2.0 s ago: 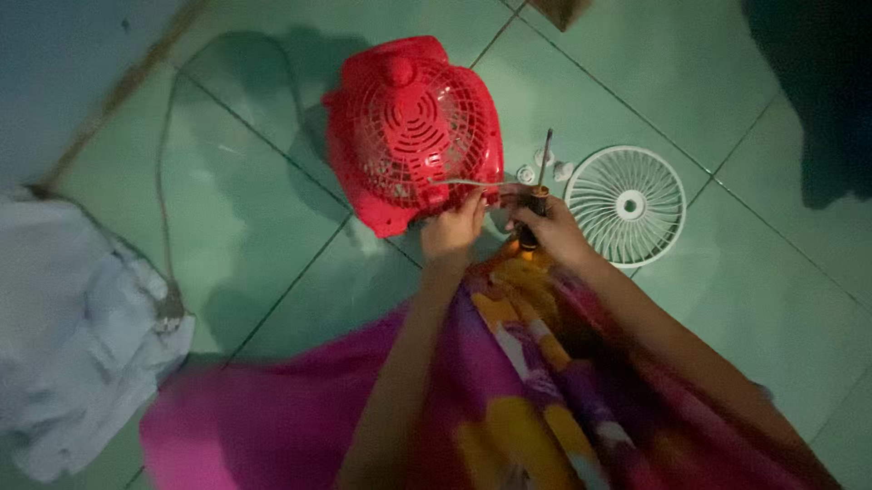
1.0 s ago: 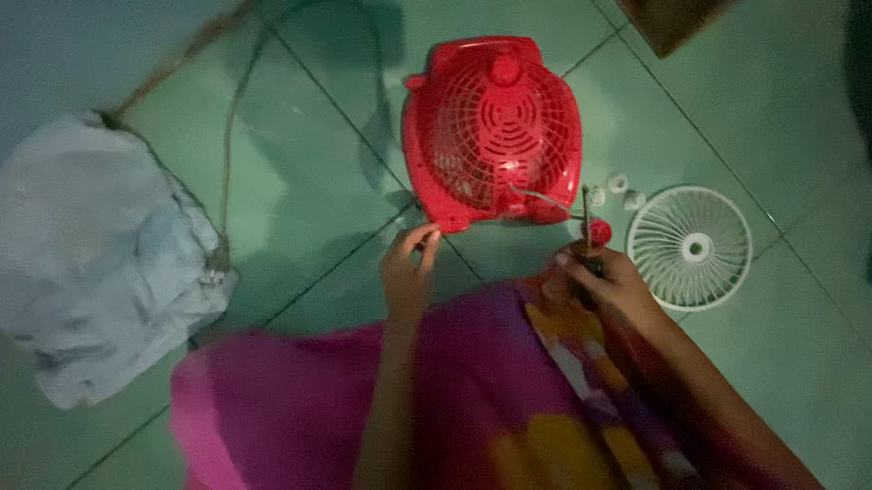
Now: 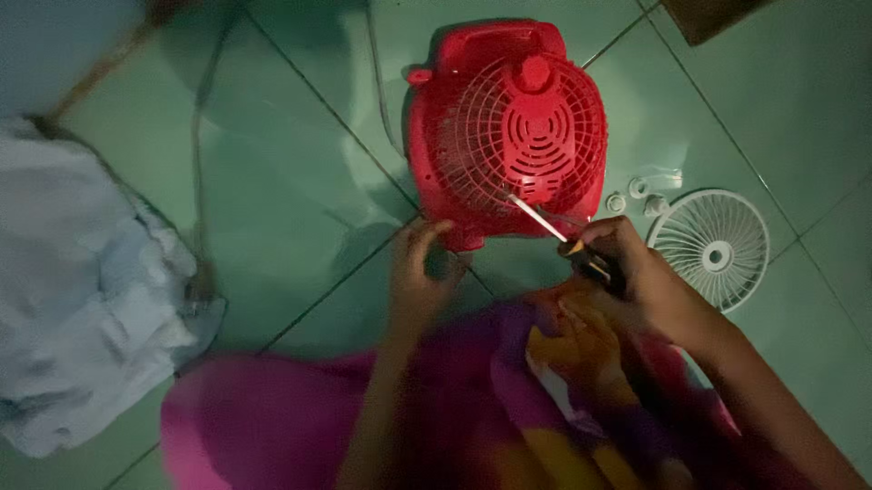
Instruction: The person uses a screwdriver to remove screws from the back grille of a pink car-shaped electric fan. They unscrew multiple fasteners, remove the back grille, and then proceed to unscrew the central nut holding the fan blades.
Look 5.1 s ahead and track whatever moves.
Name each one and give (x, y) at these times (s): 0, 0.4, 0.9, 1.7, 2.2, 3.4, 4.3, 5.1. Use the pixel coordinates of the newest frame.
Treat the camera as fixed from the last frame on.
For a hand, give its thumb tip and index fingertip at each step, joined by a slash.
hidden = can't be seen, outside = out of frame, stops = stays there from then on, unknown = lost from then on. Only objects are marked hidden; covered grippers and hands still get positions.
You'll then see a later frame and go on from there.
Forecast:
pink car-shaped electric fan: (508, 132) (496, 138) (502, 132) (505, 129) (504, 127) (497, 121) stops
screwdriver with black and orange handle: (575, 252) (554, 243) (511, 233) (491, 235) (464, 219) (472, 220) (473, 218) hidden
left hand: (470, 259)/(443, 227) (440, 244)/(441, 246) (454, 243)/(443, 235) (457, 247)/(448, 244) (456, 246)/(436, 236) (450, 234)/(443, 226) stops
right hand: (584, 292)/(581, 244) (554, 264)/(567, 222) (515, 244)/(538, 205) (496, 243)/(503, 211) (471, 236)/(481, 186) (497, 221)/(485, 177) (488, 240)/(489, 178) (472, 241)/(499, 204)

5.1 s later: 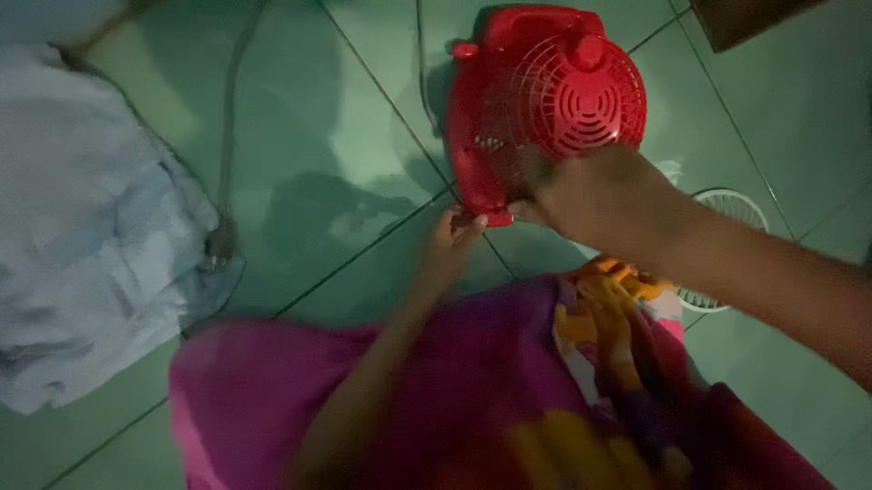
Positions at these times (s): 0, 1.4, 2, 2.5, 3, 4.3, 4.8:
pink car-shaped electric fan: (544, 112) (539, 114) (540, 111) (538, 118) (539, 117) (537, 133) (524, 123)
screwdriver with black and orange handle: hidden (517, 202) (524, 205) (516, 220) (529, 194) (722, 173) (725, 171)
left hand: (484, 221)/(472, 213) (481, 220)/(473, 211) (481, 220)/(476, 210) (480, 221)/(472, 213) (480, 221)/(469, 212) (477, 227)/(462, 247) (454, 205)/(454, 203)
right hand: (527, 221)/(557, 187) (529, 192)/(535, 175) (557, 186)/(520, 168) (517, 233)/(522, 193) (559, 197)/(522, 186) (765, 196)/(734, 207) (772, 193)/(737, 211)

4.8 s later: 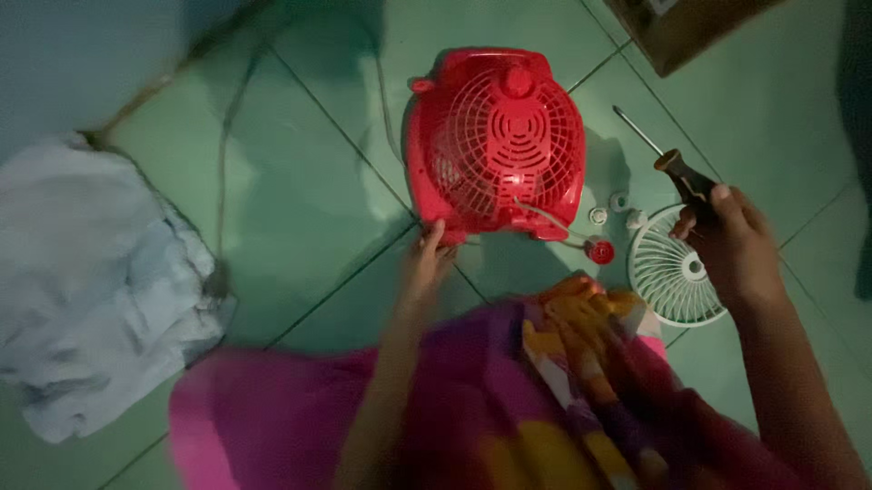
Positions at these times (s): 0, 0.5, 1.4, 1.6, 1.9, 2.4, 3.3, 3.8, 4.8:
pink car-shaped electric fan: (496, 144) (468, 138) (484, 160) (478, 157) (476, 150) (468, 117) (343, 60) (454, 138) (497, 194)
screwdriver with black and orange handle: (676, 169) (663, 197) (621, 210) (609, 223) (647, 243) (704, 235) (694, 230) (697, 235) (628, 208)
left hand: (437, 224)/(442, 223) (403, 208)/(413, 206) (463, 208)/(442, 160) (464, 213)/(446, 167) (477, 226)/(462, 193) (438, 162)/(415, 122) (266, 89)/(234, 68) (487, 215)/(494, 183) (421, 179)/(393, 159)
right hand: (720, 185)/(695, 205) (689, 211)/(667, 224) (633, 218)/(605, 225) (626, 235)/(606, 237) (634, 263)/(633, 251) (637, 258)/(623, 239) (627, 261)/(618, 244) (612, 238)/(606, 238) (567, 236)/(581, 228)

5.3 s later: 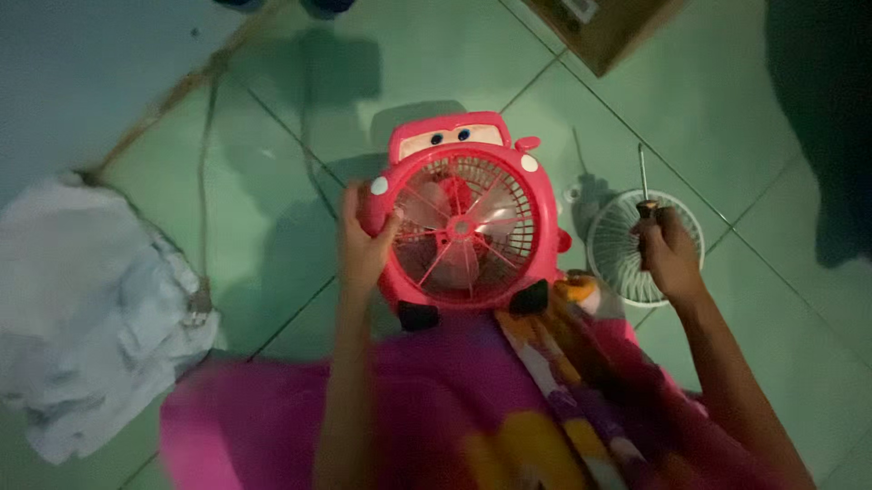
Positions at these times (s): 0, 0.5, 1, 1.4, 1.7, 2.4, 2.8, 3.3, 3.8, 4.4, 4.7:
screwdriver with black and orange handle: (647, 215) (646, 224) (619, 181) (606, 208) (606, 208) (606, 208) (606, 208) (606, 208) (606, 208) (596, 247) (631, 237)
left hand: (398, 211)/(356, 178) (461, 212)/(426, 169) (463, 215)/(436, 206) (465, 217)/(447, 208) (464, 215)/(441, 217) (467, 203)/(432, 174) (596, 303)/(589, 283) (508, 242)/(504, 220) (558, 266)/(557, 246) (512, 240)/(514, 234) (507, 242)/(509, 232)
right hand: (643, 216)/(638, 215) (613, 254)/(639, 236) (548, 242)/(560, 232) (555, 252)/(559, 236) (555, 260)/(566, 232) (578, 241)/(580, 233) (606, 253)/(607, 242) (585, 247)/(583, 234) (575, 255)/(565, 252) (576, 262)/(610, 248) (621, 244)/(623, 232)

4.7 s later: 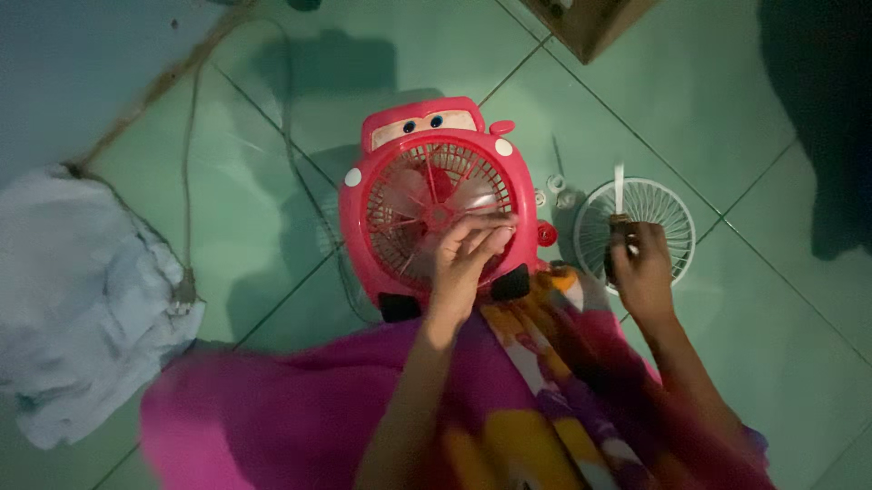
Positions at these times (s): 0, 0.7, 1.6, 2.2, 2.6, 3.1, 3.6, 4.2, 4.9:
pink car-shaped electric fan: (437, 208) (437, 208) (437, 208) (437, 208) (437, 208) (437, 208) (457, 215) (462, 215) (452, 207)
screwdriver with black and orange handle: (619, 229) (571, 254) (585, 253) (607, 234) (613, 239) (607, 233) (586, 172) (536, 132) (466, 152)
left hand: (499, 234)/(501, 224) (476, 220)/(492, 208) (489, 220)/(497, 210) (513, 239)/(511, 227) (520, 247)/(518, 231) (519, 258)/(513, 207) (395, 171)/(345, 163) (415, 188)/(379, 176) (423, 184)/(384, 170)
right hand: (615, 237)/(617, 225) (586, 267)/(596, 249) (597, 270)/(610, 255) (665, 231)/(650, 221) (675, 229)/(655, 230) (670, 223)/(650, 226) (635, 164)/(627, 164) (568, 163)/(575, 163) (527, 173)/(543, 169)

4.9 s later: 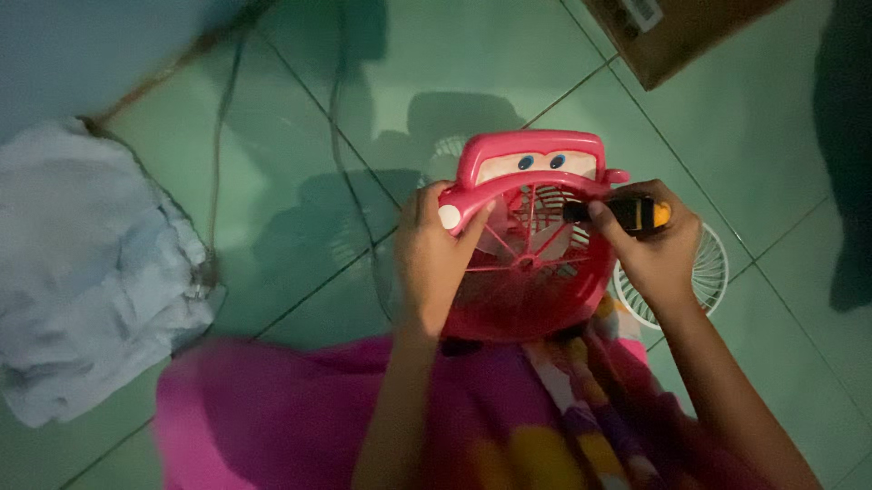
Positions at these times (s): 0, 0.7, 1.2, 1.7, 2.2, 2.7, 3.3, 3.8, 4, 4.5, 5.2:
pink car-shaped electric fan: (526, 238) (527, 239) (528, 238) (526, 241) (529, 242) (537, 243) (539, 245) (548, 252) (553, 256) (547, 252) (543, 251)
screwdriver with black and orange handle: (613, 212) (602, 213) (600, 215) (586, 220) (580, 224) (571, 232) (581, 233) (586, 233) (594, 231) (585, 237) (584, 235)
left hand: (488, 205)/(448, 184) (491, 205)/(452, 183) (489, 203)/(450, 184) (490, 206)/(452, 187) (494, 204)/(453, 184) (505, 207)/(467, 185) (510, 209)/(471, 183) (519, 215)/(483, 187) (530, 219)/(495, 188) (513, 211)/(485, 159) (507, 215)/(483, 168)
right hand: (596, 207)/(611, 204) (584, 209)/(602, 202) (581, 211)/(602, 200) (565, 222)/(587, 205) (571, 241)/(598, 202) (581, 246)/(622, 223) (595, 246)/(636, 243) (597, 264)/(607, 225) (602, 236)/(639, 243) (636, 263)/(615, 228) (623, 255)/(625, 225)

